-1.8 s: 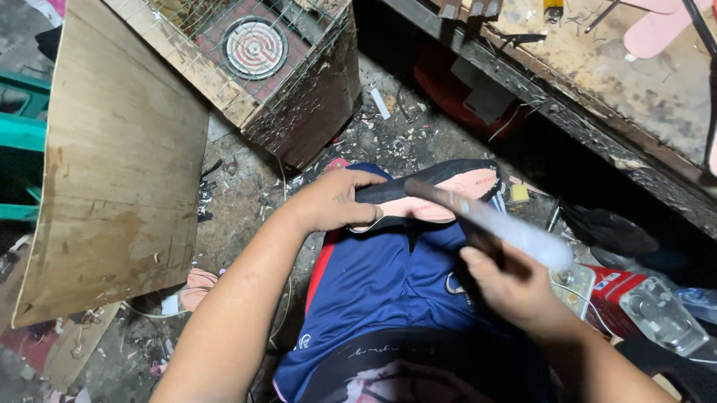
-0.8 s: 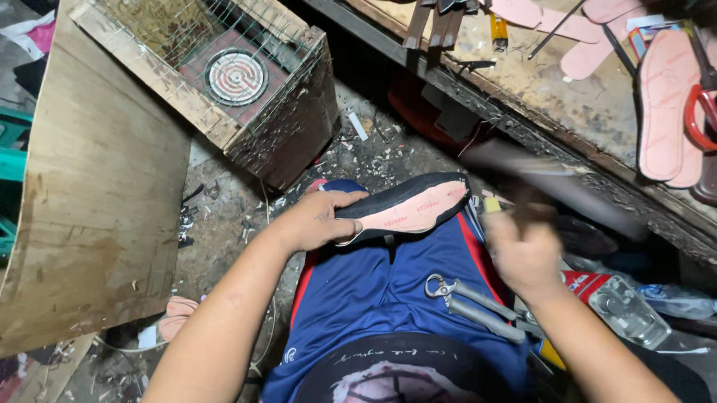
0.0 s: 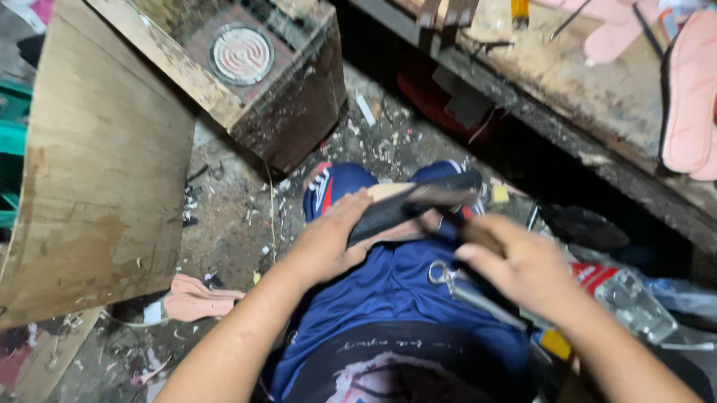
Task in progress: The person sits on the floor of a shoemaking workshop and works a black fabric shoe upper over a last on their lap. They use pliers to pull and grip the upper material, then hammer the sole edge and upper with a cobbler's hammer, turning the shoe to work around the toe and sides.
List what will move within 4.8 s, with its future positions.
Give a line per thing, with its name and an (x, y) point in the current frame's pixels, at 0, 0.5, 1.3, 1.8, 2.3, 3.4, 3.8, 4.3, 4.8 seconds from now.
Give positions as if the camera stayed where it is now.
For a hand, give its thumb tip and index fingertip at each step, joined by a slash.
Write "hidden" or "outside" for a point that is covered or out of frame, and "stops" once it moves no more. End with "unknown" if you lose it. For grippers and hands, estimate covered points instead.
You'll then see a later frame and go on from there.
black fabric shoe on a last: (403, 210) (409, 205) (401, 199) (401, 202) (400, 187) (437, 197) (396, 175) (404, 182) (406, 232)
cobbler's hammer with wooden handle: (484, 233) (502, 215) (476, 218) (476, 230) (605, 117) (614, 118) stops
left hand: (365, 246)/(369, 196) (393, 235)/(393, 179) (384, 233)/(405, 180) (383, 234)/(400, 182) (388, 223)/(379, 162) (429, 267)/(434, 229) (406, 248)/(400, 205) (409, 261)/(405, 210) (334, 159)/(357, 139)
right hand: (464, 255)/(472, 218) (497, 234)/(507, 191) (474, 244)/(474, 196) (464, 253)/(466, 205) (597, 155)/(616, 118) (494, 173)/(506, 130) (444, 234)/(435, 222) (457, 210)/(444, 197) (418, 195)/(391, 196)

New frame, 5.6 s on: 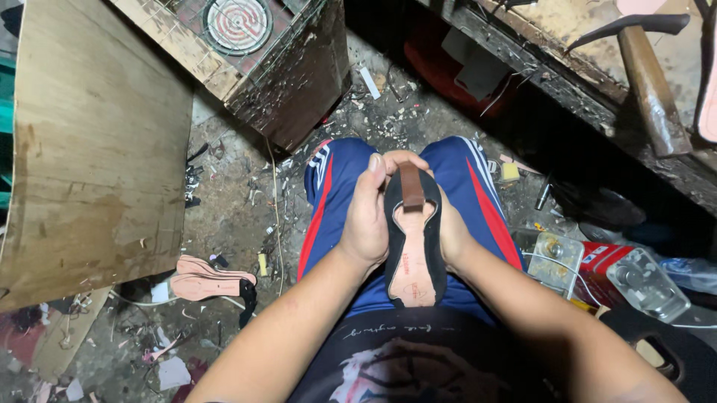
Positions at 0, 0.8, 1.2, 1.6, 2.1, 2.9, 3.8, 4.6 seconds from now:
black fabric shoe on a last: (413, 237) (387, 177) (391, 178) (394, 176) (385, 179) (376, 182) (385, 180) (392, 173)
gray-handled pliers: hidden (481, 271) (422, 238) (414, 235) (401, 225) (384, 226) (394, 228) (403, 218)
left hand: (375, 154)/(422, 163) (348, 202)/(359, 159) (363, 204)/(361, 179) (370, 218)/(368, 178) (371, 218)/(366, 171) (359, 226)/(369, 175) (362, 218)/(369, 184) (373, 205)/(380, 173)
right hand: (427, 179)/(405, 181) (467, 290)/(494, 256) (419, 237)/(406, 235) (405, 244)/(405, 247) (412, 239)/(406, 197) (383, 235)/(386, 208) (396, 240)/(402, 222) (414, 238)/(424, 221)

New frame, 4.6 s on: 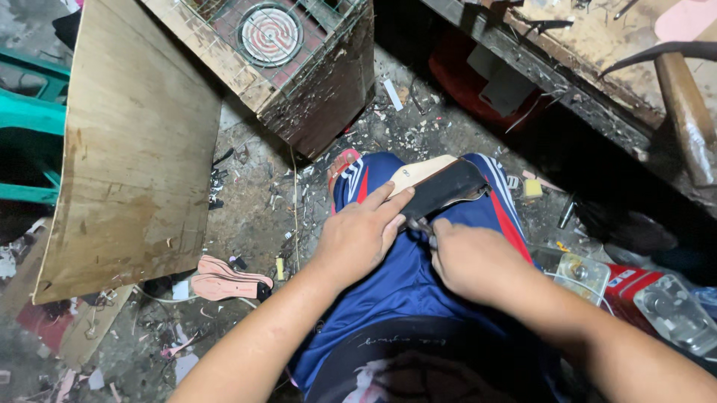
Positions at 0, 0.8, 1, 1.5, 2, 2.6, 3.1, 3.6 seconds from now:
black fabric shoe on a last: (421, 193) (432, 195) (429, 192) (434, 192) (432, 191) (439, 191) (431, 186) (428, 190)
gray-handled pliers: (429, 236) (433, 235) (430, 237) (452, 251) (440, 225) (458, 233) (494, 307) (523, 316)
left hand: (400, 223)/(409, 192) (415, 213)/(423, 182) (416, 203)/(423, 172) (420, 223)/(430, 183) (420, 198)/(429, 168) (429, 219)/(435, 175) (433, 203)/(425, 152) (427, 224)/(405, 163)
right hand: (439, 256)/(449, 240) (444, 254)/(452, 243) (435, 255)/(441, 235) (440, 250)/(438, 258) (445, 239)/(452, 217) (454, 242)/(448, 224) (481, 325)/(479, 278) (663, 147)/outside

